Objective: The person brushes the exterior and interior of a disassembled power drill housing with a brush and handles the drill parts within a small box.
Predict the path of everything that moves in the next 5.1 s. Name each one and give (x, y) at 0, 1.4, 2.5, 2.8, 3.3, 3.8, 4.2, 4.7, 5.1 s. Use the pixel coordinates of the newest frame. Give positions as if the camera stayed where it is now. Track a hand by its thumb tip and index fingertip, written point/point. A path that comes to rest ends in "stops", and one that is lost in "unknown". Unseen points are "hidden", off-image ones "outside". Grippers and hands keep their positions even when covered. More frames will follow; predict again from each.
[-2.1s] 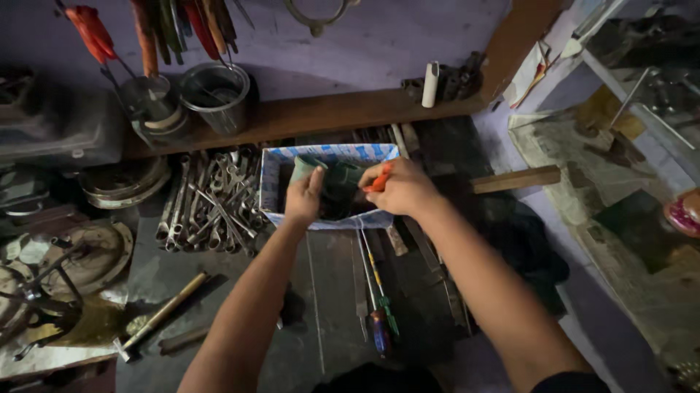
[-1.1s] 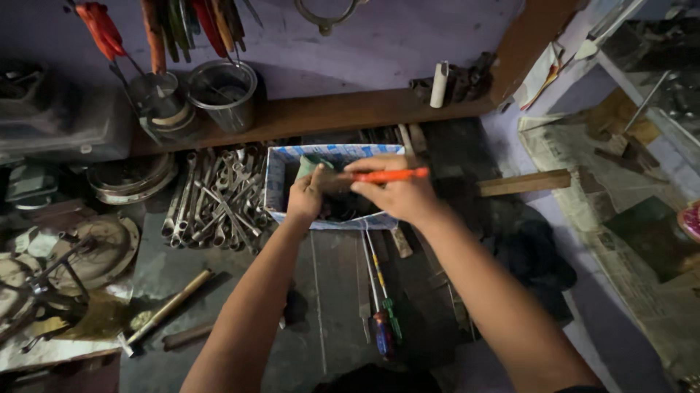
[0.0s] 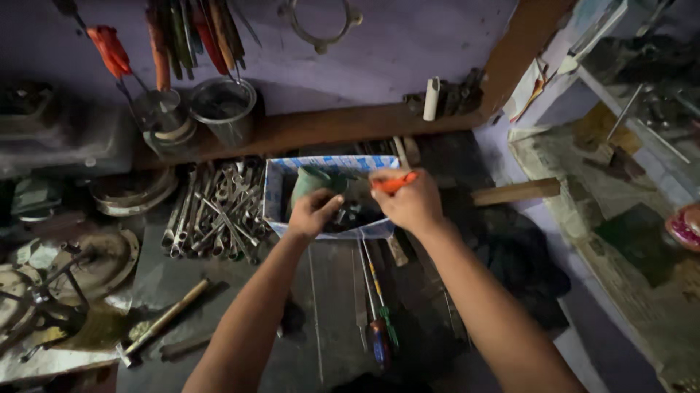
orange-handled paintbrush: (388, 186) (422, 198) (449, 171) (404, 178) (402, 189) (459, 172) (380, 227) (408, 199) (414, 187)
dark blue-grey drill housing: (346, 212) (360, 197) (359, 185) (360, 190) (361, 190) (360, 191) (358, 195) (363, 198) (362, 201)
left hand: (340, 199)/(339, 201) (344, 216)/(345, 176) (365, 213)/(362, 175) (369, 208)/(366, 175) (368, 207)/(364, 179) (365, 210)/(363, 180) (362, 208)/(364, 182) (356, 209)/(357, 179) (359, 212)/(361, 184)
right hand: (374, 192)/(375, 181) (407, 193)/(409, 181) (426, 169)/(438, 151) (385, 183)/(390, 172) (386, 192)/(384, 185) (440, 168)/(447, 159) (367, 222)/(363, 217) (388, 203)/(393, 199) (398, 186)/(399, 183)

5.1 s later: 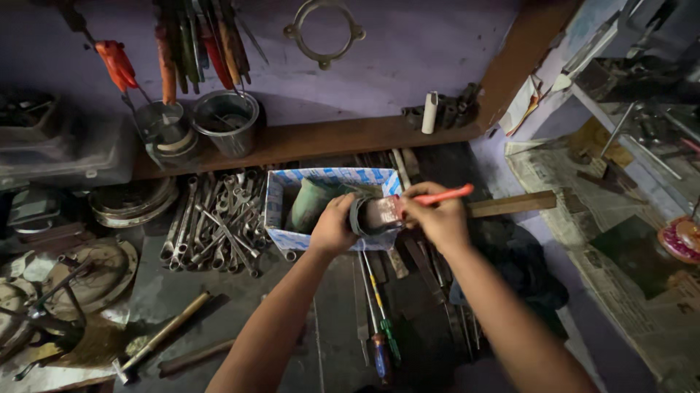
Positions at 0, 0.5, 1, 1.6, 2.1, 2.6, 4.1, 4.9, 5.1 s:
orange-handled paintbrush: (418, 202) (409, 207) (399, 213) (394, 214) (387, 218) (387, 211) (402, 200) (427, 202) (413, 227)
dark blue-grey drill housing: (367, 216) (366, 209) (367, 211) (367, 213) (363, 215) (364, 213) (363, 209) (338, 192) (327, 189)
left hand: (362, 226)/(365, 199) (360, 220)/(359, 191) (359, 220)/(362, 190) (363, 224)/(362, 194) (363, 227)/(361, 198) (370, 229)/(363, 201) (372, 228)/(361, 190) (345, 209)/(330, 183) (331, 202)/(318, 176)
right hand: (402, 201)/(402, 198) (399, 196)/(398, 196) (401, 212)/(422, 213) (396, 210)/(414, 210) (388, 224)/(398, 218) (395, 211)/(392, 201) (420, 197)/(430, 179) (442, 211)/(446, 211) (416, 227)/(424, 225)

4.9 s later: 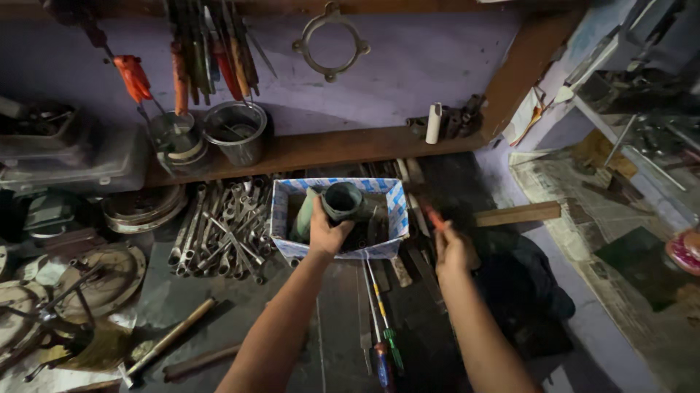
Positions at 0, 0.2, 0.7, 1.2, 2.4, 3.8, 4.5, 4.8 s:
orange-handled paintbrush: (431, 215) (417, 240) (429, 252) stops
dark blue-grey drill housing: (342, 204) (332, 202) (334, 200) (348, 192) (363, 206) (373, 201) stops
left hand: (350, 221)/(335, 195) (336, 214)/(323, 188) (350, 221)/(330, 192) (352, 203)/(340, 191) (367, 225)/(357, 209) (375, 222)/(362, 202) stops
right hand: (446, 224)/(450, 225) (420, 240)/(428, 238) (348, 238)/(351, 216) (363, 214)/(369, 206) (366, 208)/(368, 196) (377, 207)/(377, 192) (386, 207)/(380, 193) (382, 210)/(381, 191)

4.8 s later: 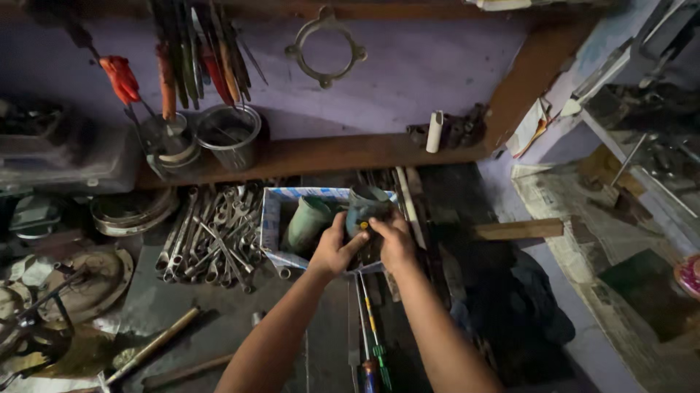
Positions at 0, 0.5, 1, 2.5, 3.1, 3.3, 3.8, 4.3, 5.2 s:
orange-handled paintbrush: (417, 272) (417, 272) (417, 272) (417, 272) (417, 272) (417, 272) (417, 272) (442, 244) (403, 248)
green drill housing: (306, 224) (306, 224) (306, 224) (321, 217) (324, 211) (339, 221) (347, 216) (347, 206) (360, 214)
dark blue-grey drill housing: (367, 213) (363, 216) (362, 219) (371, 218) (378, 232) stops
left hand: (366, 235)/(354, 215) (369, 238)/(356, 218) (371, 241)/(356, 214) (333, 221)/(312, 187) (333, 228)/(314, 201) (347, 233)/(332, 205) (357, 231)/(341, 195) (351, 227)/(332, 195) (353, 242)/(339, 200)
right hand: (373, 222)/(373, 201) (373, 224)/(375, 204) (376, 218)/(380, 204) (388, 234)/(397, 217) (359, 249)/(354, 231) (360, 242)/(356, 234) (429, 294)/(410, 275) (458, 247)/(459, 242) (409, 245)/(417, 236)

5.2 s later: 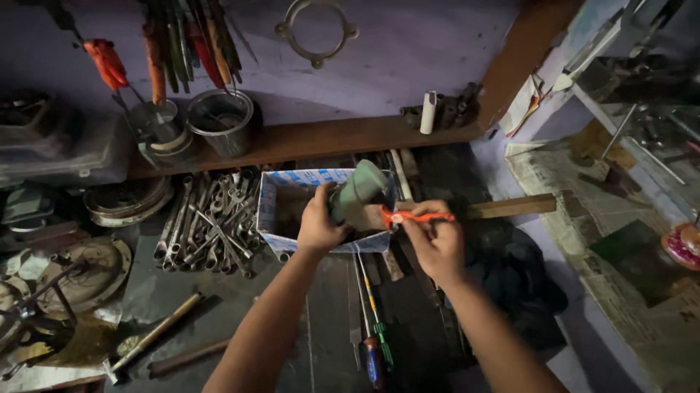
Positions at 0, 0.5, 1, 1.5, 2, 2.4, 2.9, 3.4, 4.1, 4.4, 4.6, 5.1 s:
orange-handled paintbrush: (402, 217) (409, 216) (430, 190) (383, 250) (416, 204) (408, 202) (419, 194) (376, 231) (416, 185) (394, 198) (395, 196) (383, 213)
right hand: (406, 221)/(414, 212) (398, 212)/(392, 209) (418, 193)/(411, 190) (388, 262)/(374, 265) (402, 210)/(399, 207) (399, 207)/(393, 203) (408, 196)/(399, 192) (382, 237)/(367, 236) (408, 197)/(406, 196) (387, 209)/(387, 209) (393, 214)/(385, 212) (385, 222)/(376, 220)

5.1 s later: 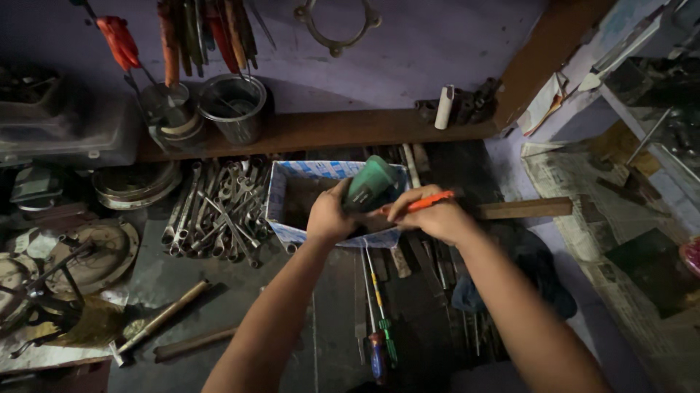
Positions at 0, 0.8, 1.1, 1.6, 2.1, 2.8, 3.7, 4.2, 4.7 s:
orange-handled paintbrush: (402, 207) (406, 216) (441, 183) (422, 190) (413, 208) (410, 204) (401, 214) (419, 200) (435, 181)
left hand: (368, 216)/(352, 180) (362, 209)/(342, 176) (360, 212)/(357, 180) (353, 211)/(350, 176) (352, 220)/(354, 181) (362, 223)/(359, 182) (378, 223)/(344, 173) (365, 217)/(342, 178) (360, 214)/(344, 178)
right hand: (402, 216)/(394, 214) (396, 232)/(395, 229) (423, 192)/(417, 192) (405, 203)/(399, 202) (400, 219)/(399, 221) (406, 213)/(407, 216) (397, 230)/(394, 229) (412, 214)/(409, 210) (428, 193)/(420, 188)

